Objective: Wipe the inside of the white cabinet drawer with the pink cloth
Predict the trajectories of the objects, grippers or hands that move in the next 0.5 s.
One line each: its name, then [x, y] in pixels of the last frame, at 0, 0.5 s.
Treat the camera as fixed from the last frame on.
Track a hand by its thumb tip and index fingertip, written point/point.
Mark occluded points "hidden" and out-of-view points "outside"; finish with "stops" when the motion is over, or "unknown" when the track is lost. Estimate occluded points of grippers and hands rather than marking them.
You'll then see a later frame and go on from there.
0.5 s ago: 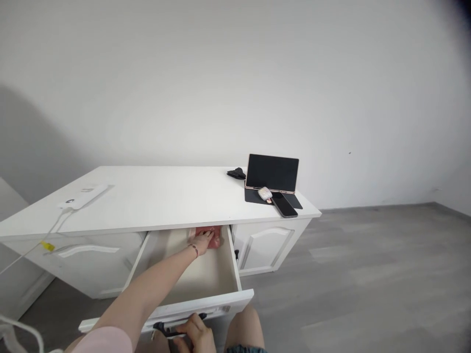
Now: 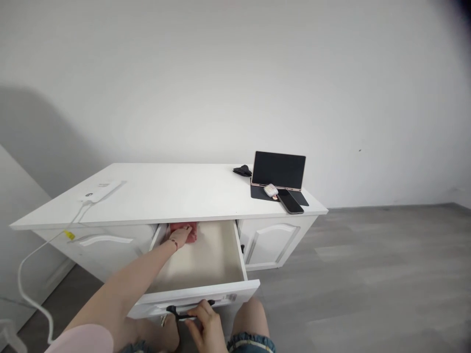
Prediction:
pink cloth: [199, 244] [176, 260]

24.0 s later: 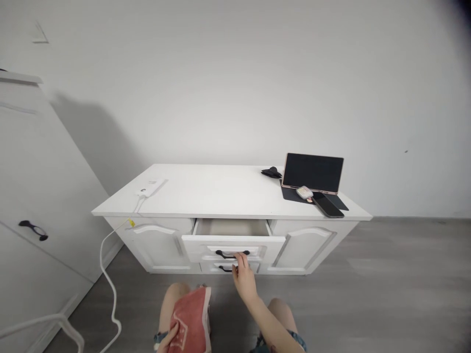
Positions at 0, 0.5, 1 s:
white drawer with black handle: [233, 241] [232, 256] [238, 273]
right hand: [237, 267]/[233, 255] [238, 294]/[232, 278] [239, 316]/[232, 300]

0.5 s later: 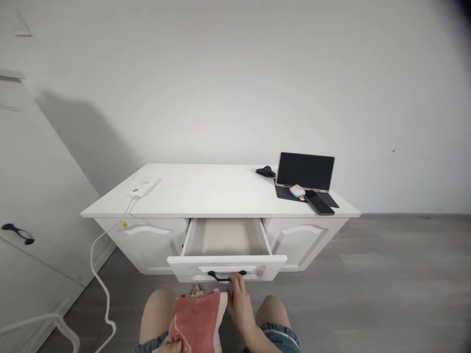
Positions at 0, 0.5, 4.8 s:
pink cloth: hidden [223, 246] [178, 251]
white drawer with black handle: [227, 255] [232, 272] [233, 270]
right hand: [232, 292]/[226, 277] [233, 314]/[226, 298] [265, 299]/[260, 288]

